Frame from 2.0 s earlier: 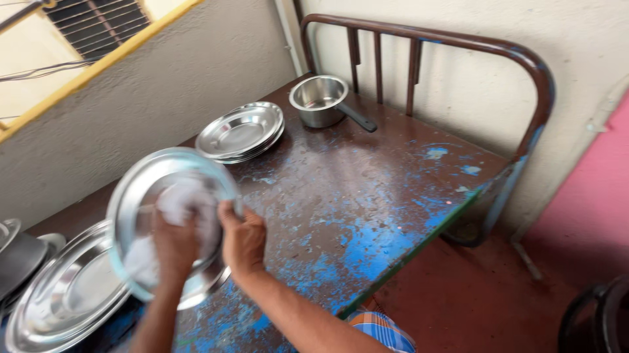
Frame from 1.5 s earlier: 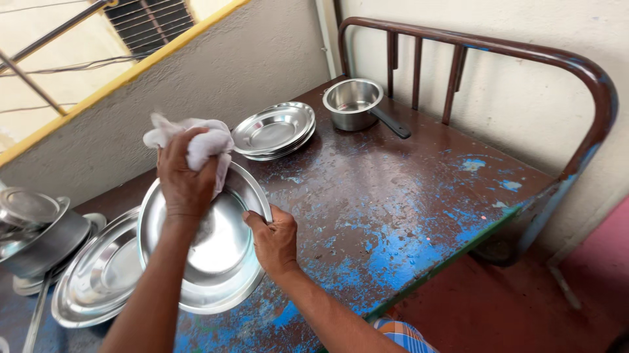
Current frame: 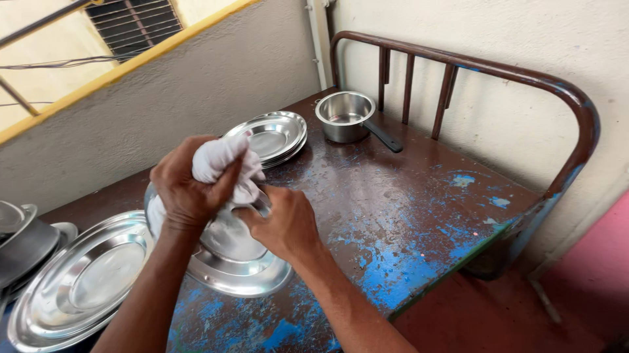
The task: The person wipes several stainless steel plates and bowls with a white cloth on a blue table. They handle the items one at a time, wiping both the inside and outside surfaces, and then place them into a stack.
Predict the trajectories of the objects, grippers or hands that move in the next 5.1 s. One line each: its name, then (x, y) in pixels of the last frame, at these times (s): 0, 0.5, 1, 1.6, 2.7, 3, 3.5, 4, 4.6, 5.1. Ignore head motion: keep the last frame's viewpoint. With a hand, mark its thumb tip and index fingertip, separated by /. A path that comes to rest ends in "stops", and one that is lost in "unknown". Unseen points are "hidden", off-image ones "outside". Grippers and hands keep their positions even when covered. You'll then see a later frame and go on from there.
deep stainless steel plate: (224, 235) (235, 238) (228, 229) (200, 207) (220, 173) (192, 190) (200, 158) (181, 182) (197, 186) (214, 172)
white cloth: (224, 169) (197, 170) (244, 192) (185, 235) (178, 239) (227, 247) (155, 215) (208, 187) (231, 257) (143, 228)
left hand: (243, 151)/(222, 143) (188, 150)/(186, 151) (271, 194)/(258, 174) (164, 208)/(167, 213) (181, 226)/(152, 207) (245, 258)/(229, 229) (149, 188)/(140, 159) (231, 181)/(228, 149) (227, 216)/(227, 191) (131, 197)/(112, 183)
right hand: (244, 211)/(253, 198) (244, 208)/(250, 208) (254, 215)/(255, 215) (233, 220)/(231, 203) (271, 166)/(264, 171) (267, 183)/(257, 187) (242, 196)/(244, 193) (234, 220)/(234, 199) (239, 183)/(234, 195) (270, 176)/(269, 166)

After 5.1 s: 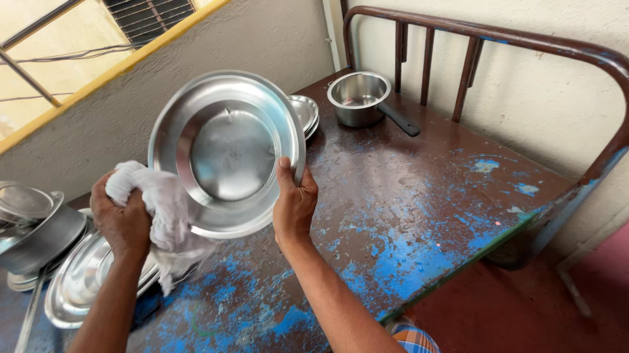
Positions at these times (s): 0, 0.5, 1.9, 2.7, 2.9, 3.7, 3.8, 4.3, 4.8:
deep stainless steel plate: (228, 154) (203, 179) (98, 233) (120, 247) (137, 240) (155, 228) (154, 260) (149, 229) (150, 222)
white cloth: (162, 211) (220, 279) (144, 202) (144, 201) (62, 296) (64, 293) (113, 231) (155, 192) (103, 268)
left hand: (148, 181)/(130, 167) (132, 231)/(146, 210) (23, 271)/(76, 248) (56, 272)/(117, 269) (42, 293)/(59, 268) (67, 263)/(124, 244) (63, 265)/(126, 246) (106, 259)/(137, 258) (105, 263)/(106, 249)
right hand: (285, 157)/(283, 148) (270, 174)/(266, 168) (119, 267)/(127, 202) (82, 189)/(93, 136) (52, 302)/(43, 251) (60, 286)/(56, 253) (94, 199)/(103, 172) (110, 174)/(116, 159) (71, 239)/(81, 219)

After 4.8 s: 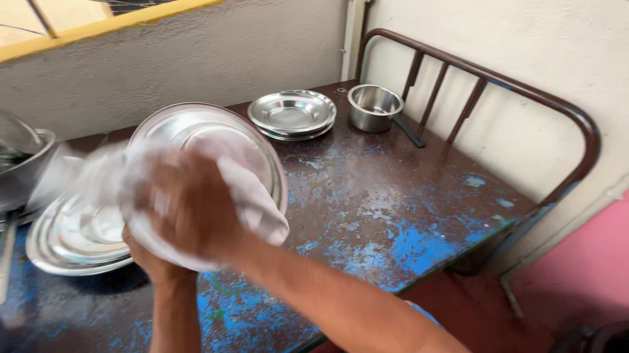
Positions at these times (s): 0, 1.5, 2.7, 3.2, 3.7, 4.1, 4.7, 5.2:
deep stainless steel plate: (211, 172) (202, 177) (242, 209) (254, 194) (243, 192) (223, 206) (239, 199) (235, 196)
white cloth: (182, 201) (195, 204) (270, 173) (288, 162) (279, 161) (244, 154) (280, 202) (280, 182)
left hand: (171, 201)/(163, 190) (138, 203)/(160, 193) (241, 210)/(238, 194) (256, 202)/(255, 187) (242, 211)/(239, 200) (237, 173)/(209, 159) (250, 186)/(227, 176) (241, 191)/(228, 185)
right hand: (162, 169)/(168, 153) (139, 214)/(115, 195) (267, 127)/(263, 132) (294, 126)/(287, 121) (274, 113)/(274, 114) (241, 113)/(241, 112) (285, 146)/(282, 151) (266, 131)/(261, 139)

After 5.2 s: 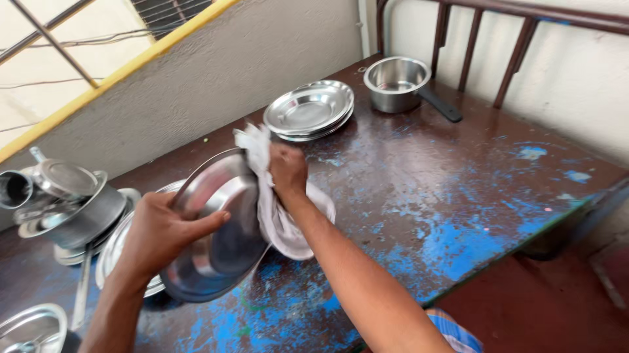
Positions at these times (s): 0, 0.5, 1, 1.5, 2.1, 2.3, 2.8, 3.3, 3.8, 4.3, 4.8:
deep stainless steel plate: (216, 226) (210, 226) (211, 224) (205, 228) (216, 235) (224, 224) (229, 225) (232, 217) (223, 224) (223, 226) (207, 235)
white cloth: (277, 196) (278, 196) (268, 191) (271, 197) (250, 179) (261, 180) (284, 170) (283, 173) (284, 183) (279, 179) (251, 176)
left hand: (220, 221)/(211, 214) (212, 221)/(202, 219) (212, 221)/(203, 219) (201, 226)/(186, 232) (216, 217)/(202, 200) (224, 220)/(208, 211) (228, 220)/(212, 216) (230, 215)/(211, 207) (218, 227)/(209, 216) (216, 232)/(199, 225) (206, 226)/(184, 207)
right hand: (251, 146)/(250, 154) (253, 152)/(251, 159) (252, 154)/(250, 153) (255, 139)/(252, 147) (155, 189)/(180, 185) (256, 137)/(252, 140) (218, 139)/(213, 139) (215, 142)/(210, 140) (216, 141)/(212, 140) (228, 149)/(227, 154) (174, 156)/(190, 162)

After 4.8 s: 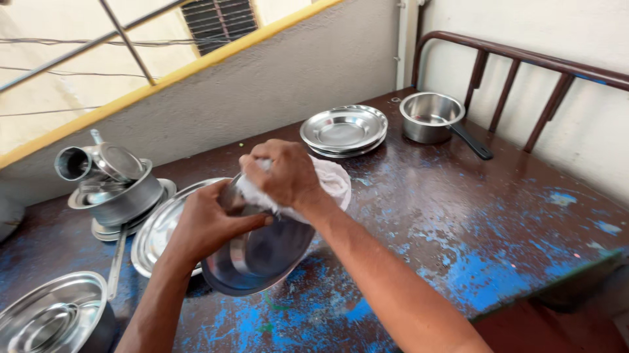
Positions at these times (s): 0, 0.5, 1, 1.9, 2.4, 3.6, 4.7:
deep stainless steel plate: (255, 233) (254, 231) (259, 230) (251, 245) (250, 231) (248, 195) (226, 204)
white cloth: (305, 184) (309, 215) (322, 215) (291, 190) (305, 220) (259, 198) (259, 224)
left hand: (257, 225)/(238, 206) (261, 224)/(246, 212) (262, 228)/(246, 215) (253, 233)/(240, 219) (249, 231)/(239, 217) (177, 232)/(204, 217) (157, 242)/(181, 222)
right hand: (244, 159)/(254, 166) (300, 156)/(293, 159) (312, 149)/(307, 152) (210, 188)/(223, 189) (300, 165)/(302, 173) (196, 247)/(190, 206) (257, 240)/(229, 221)

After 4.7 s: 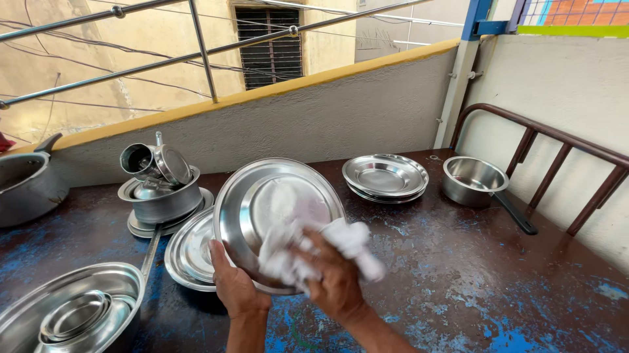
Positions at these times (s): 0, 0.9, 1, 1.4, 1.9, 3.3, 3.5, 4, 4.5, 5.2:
deep stainless steel plate: (278, 224) (290, 221) (293, 223) (293, 233) (294, 217) (275, 247) (280, 253) (310, 258) (299, 261) (322, 262)
white cloth: (314, 250) (355, 263) (358, 262) (361, 263) (361, 255) (343, 230) (297, 257) (340, 256) (341, 236) (279, 232)
left hand: (211, 245)/(232, 231) (211, 243)/(227, 230) (221, 241)/(238, 230) (226, 235)/(238, 239) (227, 233)/(241, 227) (237, 265)/(253, 247) (219, 262)/(247, 247) (243, 259)/(263, 246) (257, 262)/(277, 252) (260, 260)/(281, 246)
right hand: (309, 266)/(289, 241) (363, 220)/(358, 211) (366, 219)/(363, 210) (371, 219)/(372, 210) (374, 224)/(369, 217) (292, 217)/(302, 192) (267, 308)/(250, 283) (284, 250)/(273, 234) (305, 225)/(306, 209) (286, 254)/(293, 225)

